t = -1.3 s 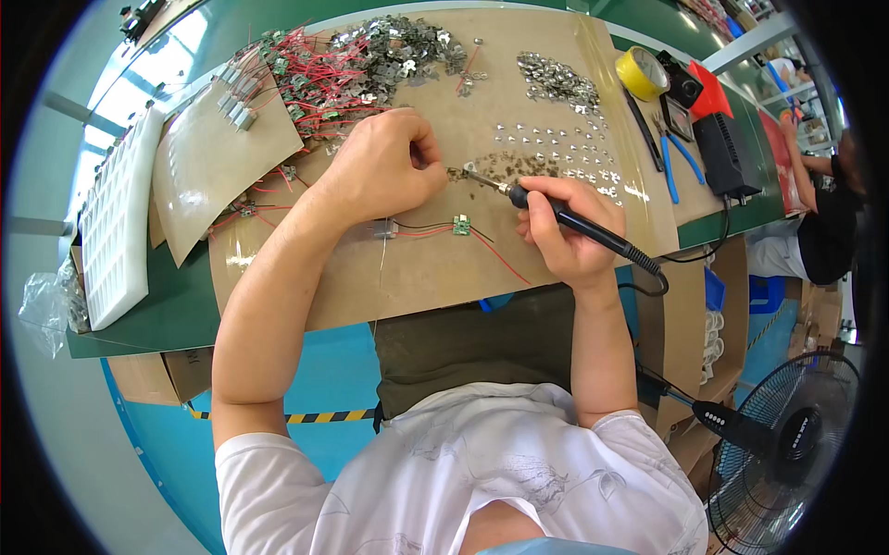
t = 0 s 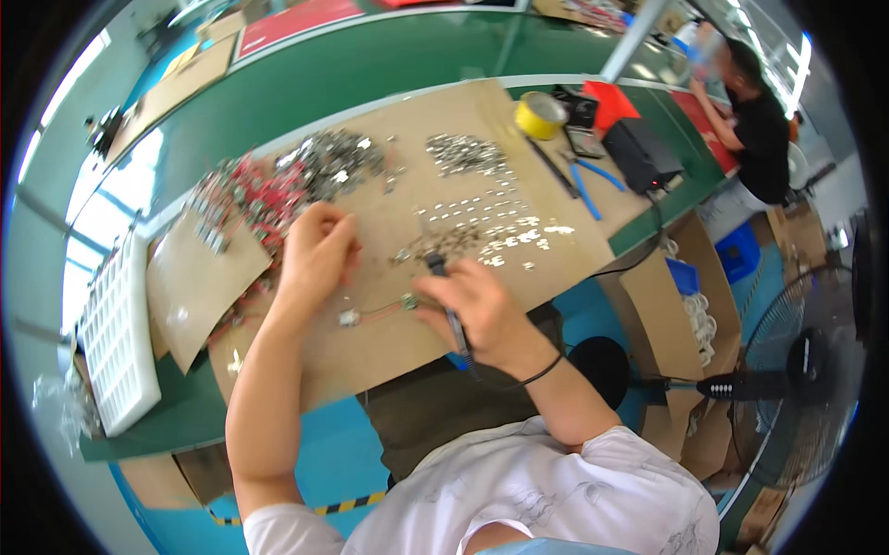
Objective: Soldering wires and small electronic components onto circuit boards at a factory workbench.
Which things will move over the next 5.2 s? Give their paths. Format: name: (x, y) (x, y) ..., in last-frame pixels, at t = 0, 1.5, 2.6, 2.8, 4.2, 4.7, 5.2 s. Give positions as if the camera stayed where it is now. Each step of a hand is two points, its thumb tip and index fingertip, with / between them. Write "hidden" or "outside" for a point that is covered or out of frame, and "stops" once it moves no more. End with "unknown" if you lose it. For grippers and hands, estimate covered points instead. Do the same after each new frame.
black soldering iron: (447, 294) (450, 274) (485, 271) (483, 272) (495, 264) (475, 227) (487, 251)
green circuit board with wires and gray block: (408, 301) (402, 285) stops
left hand: (352, 216)/(351, 222) (405, 287)/(403, 276) (379, 257)/(377, 259) stops
right hand: (435, 303)/(420, 285) (426, 278)/(415, 255) (462, 263)/(454, 252) (460, 264)/(452, 253) (473, 255)/(467, 236) (434, 221)/(428, 187) (465, 230)/(454, 233)

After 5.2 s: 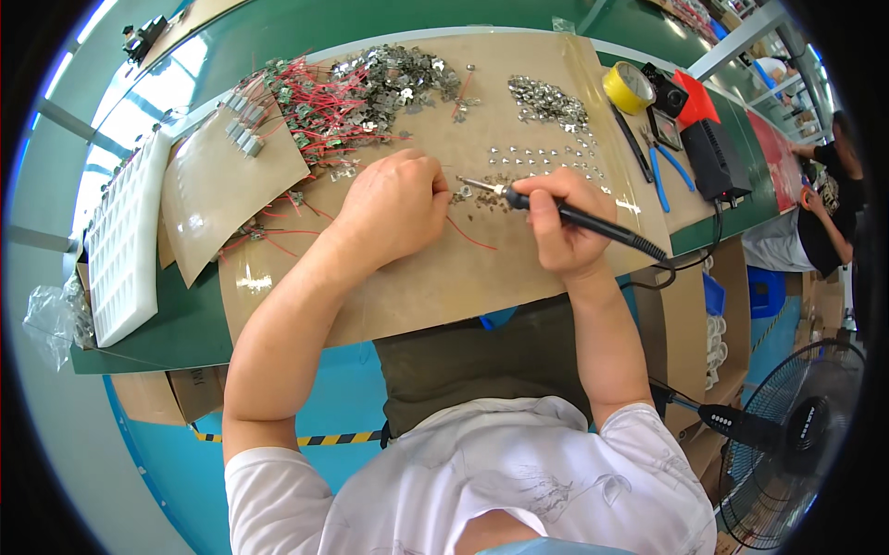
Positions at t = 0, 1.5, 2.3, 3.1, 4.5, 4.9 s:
black soldering iron: (560, 211) (514, 187) (496, 194) (618, 137) (570, 237) (570, 236)
green circuit board with wires and gray block: (453, 225) (445, 219) (376, 218) (396, 180) (448, 194) (449, 193)
left hand: (436, 192)/(432, 194) (436, 198)/(426, 193) (398, 175)/(389, 173) (428, 101)/(420, 104) (458, 188)/(448, 180) (458, 188)/(448, 185)
right hand: (542, 182)/(528, 183) (511, 183)/(491, 151) (492, 192)/(480, 167) (616, 127)/(616, 109) (551, 215)/(546, 206) (549, 214)/(542, 205)

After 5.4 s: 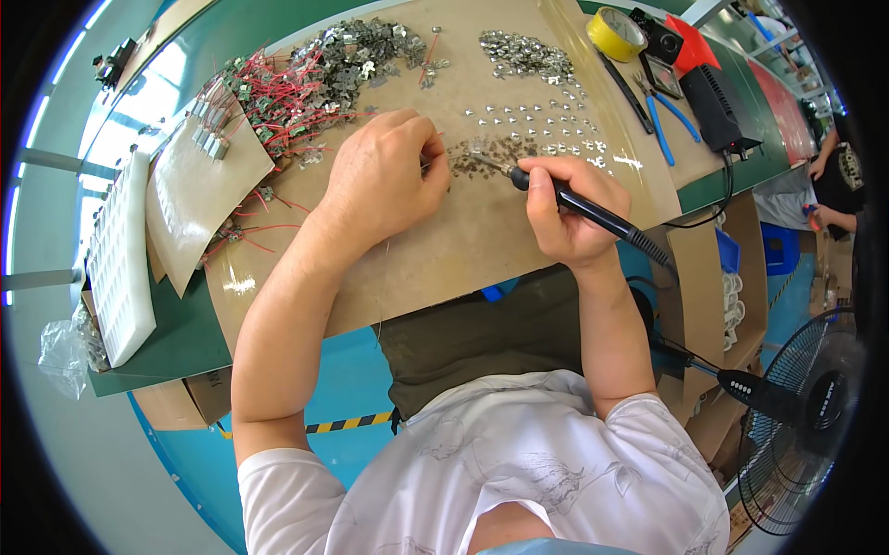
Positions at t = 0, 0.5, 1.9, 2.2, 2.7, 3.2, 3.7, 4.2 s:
black soldering iron: (564, 196) (563, 196) (568, 194) (568, 195) (565, 195) (563, 195) (576, 193) (576, 122)
green circuit board with wires and gray block: (425, 165) (429, 165) (427, 146) (437, 151) (447, 148) (448, 148) (452, 148) hidden
thin solder wire: (386, 254) (383, 258) hidden hidden hidden hidden hidden (373, 331)
right hand: (537, 172)/(531, 161) (538, 169)/(531, 161) (547, 165)/(537, 157) (542, 167)/(534, 159) (539, 168)/(531, 159) (538, 168)/(530, 159) (551, 164)/(542, 155) (540, 88)/(525, 66)

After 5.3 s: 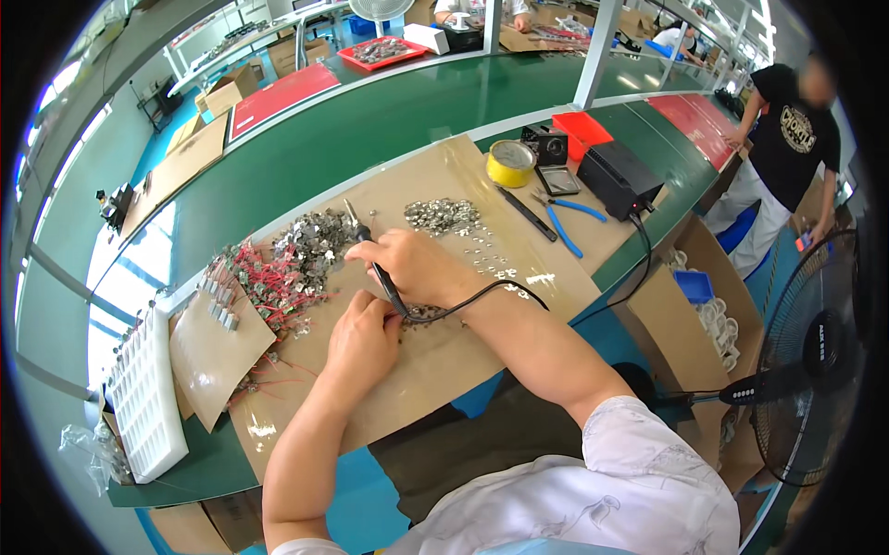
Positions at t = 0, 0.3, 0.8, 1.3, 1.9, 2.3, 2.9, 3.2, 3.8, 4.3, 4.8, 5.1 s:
black soldering iron: (379, 271) (383, 273) (415, 251) (400, 274) (408, 252) (408, 259) (402, 279) (400, 285) (398, 263) (390, 309) (399, 308) (401, 303)
green circuit board with wires and gray block: (392, 319) (389, 320) (397, 315) (349, 323) (147, 309) (123, 357) hidden hidden hidden hidden hidden hidden
green circuit board with wires and gray block: hidden hidden hidden hidden (239, 316) (239, 316) (239, 316) (230, 307) (246, 354) (408, 387) stops
thin solder wire: hidden hidden hidden hidden hidden (206, 464) hidden hidden hidden (321, 385) (325, 382) (328, 380)
left hand: (395, 321)/(391, 314) (392, 320)/(390, 315) (398, 318)/(395, 312) (355, 348)/(334, 357) (137, 317)/(137, 324) (114, 363)/(112, 378) (225, 316)/(212, 310) (239, 315)/(228, 310) (262, 343)/(256, 325) (316, 323)/(308, 318) (310, 275)/(310, 282) (316, 278)/(314, 282)
right hand: (376, 273)/(354, 258) (380, 272)/(362, 260) (403, 251)/(384, 240) (384, 268)/(365, 256) (395, 256)/(373, 244) (394, 263)/(371, 252) (395, 281)/(371, 272) (393, 289)/(373, 281) (391, 268)/(370, 256) (382, 310)/(358, 306) (392, 313)/(369, 309) (395, 314)/(369, 307)

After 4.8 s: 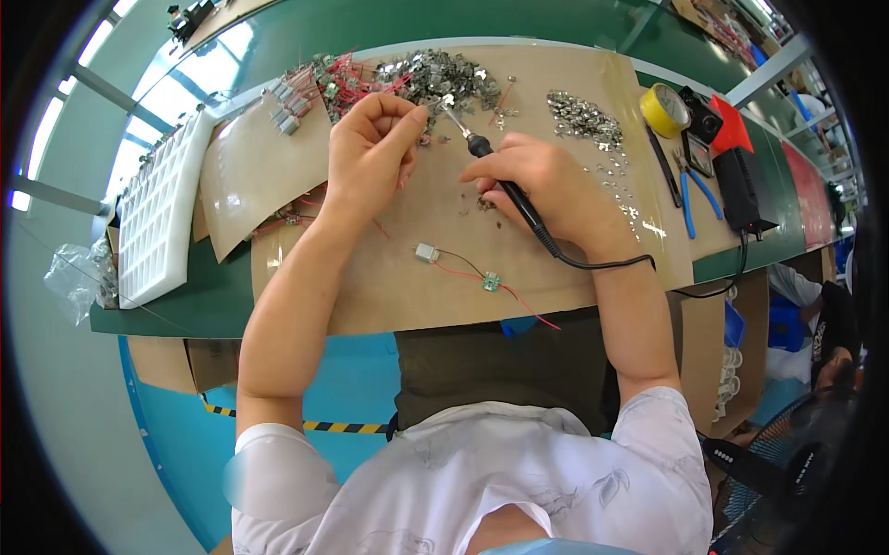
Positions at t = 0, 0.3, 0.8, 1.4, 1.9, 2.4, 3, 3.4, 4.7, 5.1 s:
black soldering iron: (511, 190) (519, 187) (601, 233) (579, 231) (601, 227) (575, 234) (581, 238) (554, 289) (499, 244) (554, 249)
green circuit board with wires and gray block: (490, 282) (490, 282) (490, 282) (490, 282) (490, 282) (490, 282) (490, 282) (490, 282) (441, 211) (411, 221)
thin solder wire: (390, 239) (392, 238) (395, 236) (406, 291) (413, 328) (408, 252) (407, 255) (395, 244) hidden hidden
left hand: (427, 111)/(421, 119) (432, 118)/(425, 122) (457, 153)/(445, 154) (454, 191)/(450, 185) (478, 192)/(473, 188) (461, 190)/(458, 187) (465, 192)/(456, 186) (447, 152)/(444, 151) (442, 176)/(437, 180) (447, 191)/(440, 184)
right hand: (499, 193)/(479, 177) (503, 195)/(481, 175) (568, 220)/(567, 184) (550, 213)/(544, 198) (575, 210)/(567, 194) (550, 217)/(543, 203) (553, 220)/(547, 202) (519, 293)/(524, 256) (487, 233)/(485, 203) (519, 227)/(539, 182)

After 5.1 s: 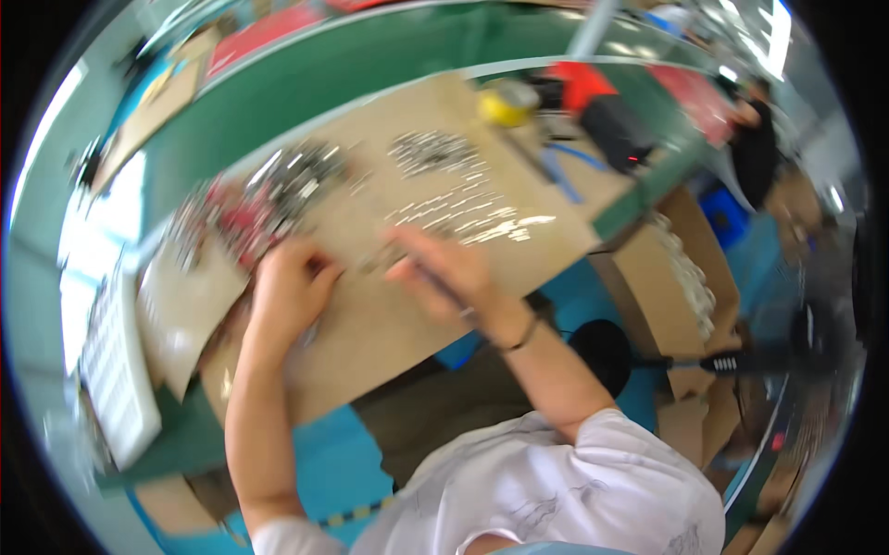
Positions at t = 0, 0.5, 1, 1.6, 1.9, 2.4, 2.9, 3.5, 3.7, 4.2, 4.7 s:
black soldering iron: (435, 280) (446, 267) (439, 268) (438, 270) (437, 272) (457, 260) (421, 240) (410, 261) (408, 259) (403, 263) (402, 263)
green circuit board with wires and gray block: (314, 308) (357, 287) (363, 286) (363, 284) (362, 284) (363, 286) (353, 280) (336, 284) (343, 275) stops
right hand: (399, 275)/(393, 230) (421, 262)/(412, 248) (415, 263)/(404, 250) (411, 265)/(402, 249) (410, 266)/(402, 252) (429, 250)/(422, 231) (410, 226)/(389, 208) (405, 257)/(379, 236) stops

